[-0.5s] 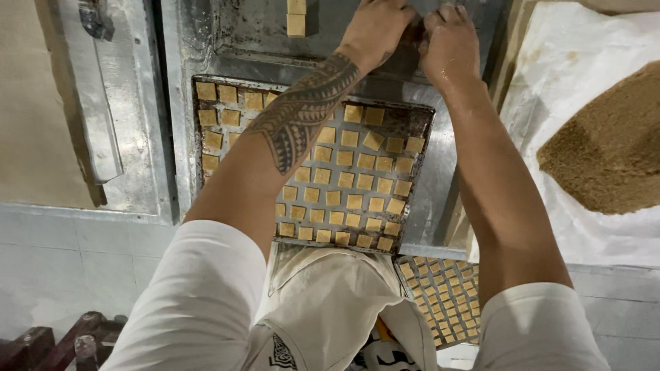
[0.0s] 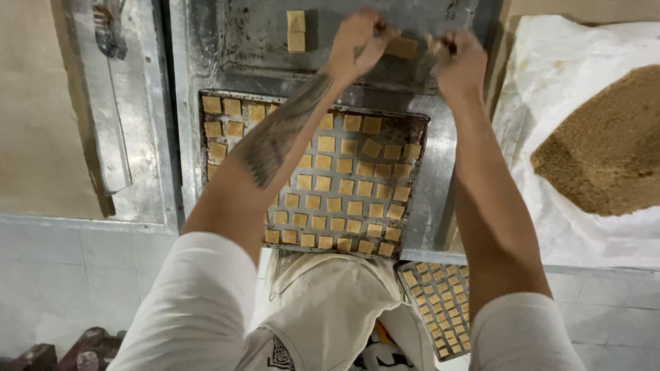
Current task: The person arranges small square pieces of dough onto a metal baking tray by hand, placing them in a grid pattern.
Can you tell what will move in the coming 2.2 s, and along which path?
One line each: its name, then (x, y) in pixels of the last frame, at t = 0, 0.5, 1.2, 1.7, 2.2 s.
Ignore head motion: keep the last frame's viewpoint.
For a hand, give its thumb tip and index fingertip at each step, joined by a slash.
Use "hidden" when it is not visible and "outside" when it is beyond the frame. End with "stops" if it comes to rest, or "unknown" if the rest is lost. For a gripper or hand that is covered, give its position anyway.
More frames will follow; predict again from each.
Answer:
small square dough piece: (389, 31) (391, 66) (395, 122) stops
small square dough piece: (437, 45) (429, 77) (416, 126) stops
left hand: (392, 40)/(390, 38) (394, 133)/(396, 120) (243, 200)/(236, 192) (225, 208)/(220, 201) (229, 193)/(207, 184)
right hand: (438, 50)/(438, 45) (419, 137)/(422, 124) (414, 168)/(423, 150) (404, 134)/(415, 102) (419, 206)/(435, 191)

